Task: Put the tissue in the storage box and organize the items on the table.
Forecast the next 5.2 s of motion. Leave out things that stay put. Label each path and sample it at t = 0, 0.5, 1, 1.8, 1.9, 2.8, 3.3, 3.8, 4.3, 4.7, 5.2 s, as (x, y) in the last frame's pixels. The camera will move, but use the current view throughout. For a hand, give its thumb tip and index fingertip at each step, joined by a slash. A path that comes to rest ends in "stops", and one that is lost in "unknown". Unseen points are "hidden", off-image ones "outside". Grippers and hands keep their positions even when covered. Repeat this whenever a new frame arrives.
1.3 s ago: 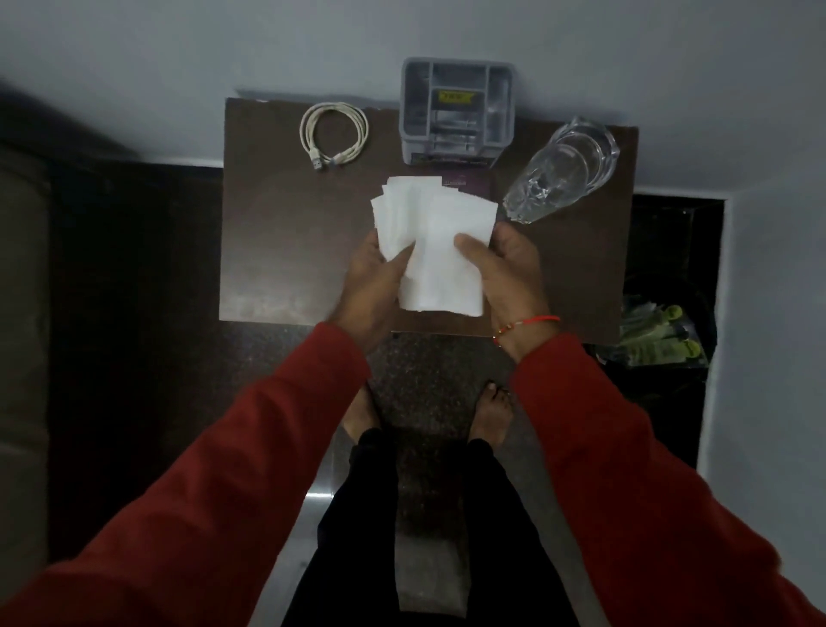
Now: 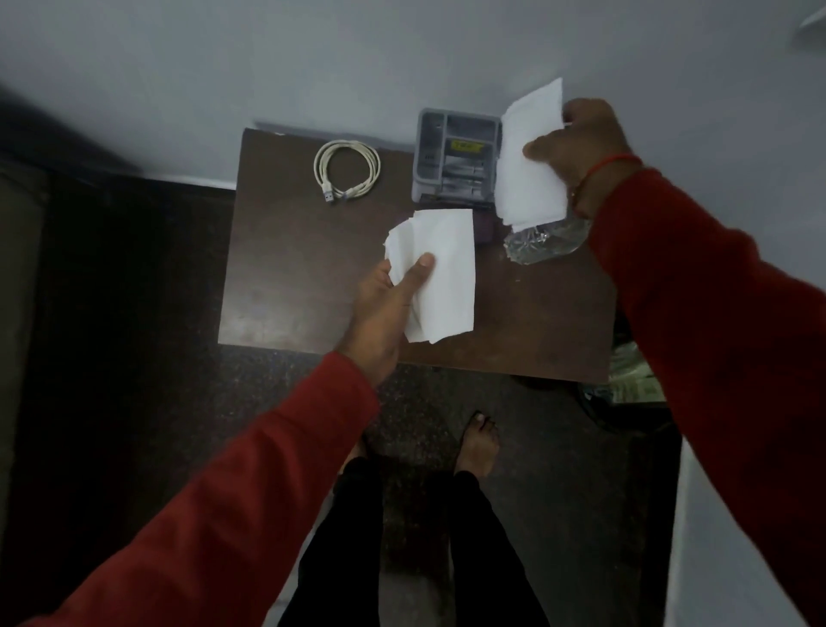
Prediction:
white paper tissue: (532, 158) (525, 152) (519, 146) (530, 132) stops
white paper tissue: (445, 274) (456, 299) (467, 306) (483, 251) (473, 205) (487, 107) (485, 101) (502, 87) (484, 102) stops
white paper tissue: (400, 256) (415, 282) (426, 290) (412, 278) (403, 284) (412, 303) (428, 286) (433, 300) (429, 252) (458, 156) (453, 125)
left hand: (428, 261)/(428, 253) (441, 286)/(442, 279) (450, 291)/(448, 286) (410, 252)/(430, 246) (402, 255)/(419, 248) (413, 274)/(429, 272) (426, 267)/(441, 256) (437, 281)/(450, 269) (442, 250)/(417, 232) (420, 225)/(409, 228) (394, 272)/(395, 273)

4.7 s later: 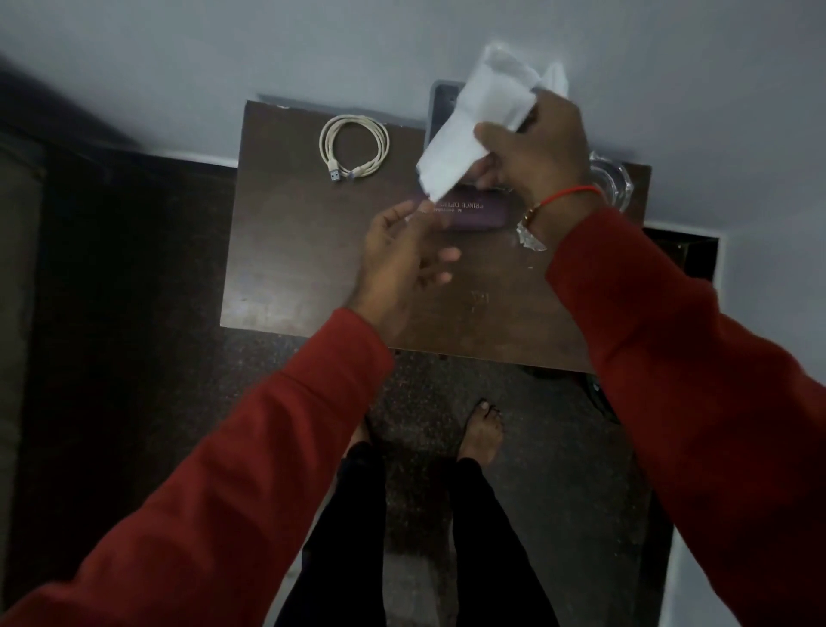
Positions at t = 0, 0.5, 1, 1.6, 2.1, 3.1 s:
white paper tissue: (472, 133) (468, 98) (442, 101) stops
clear drinking glass: (587, 200) (587, 200) (587, 200) (573, 210) (631, 187) (623, 171)
left hand: (431, 207)/(419, 210) (402, 256)/(403, 258) (406, 258)/(410, 259) (461, 252)/(468, 250) (501, 271)/(509, 266) (496, 297)/(506, 291)
right hand: (480, 136)/(489, 124) (473, 112)/(484, 104) (459, 125)/(475, 109) (544, 222)/(588, 180) (618, 199)/(667, 141) (604, 216)/(672, 165)

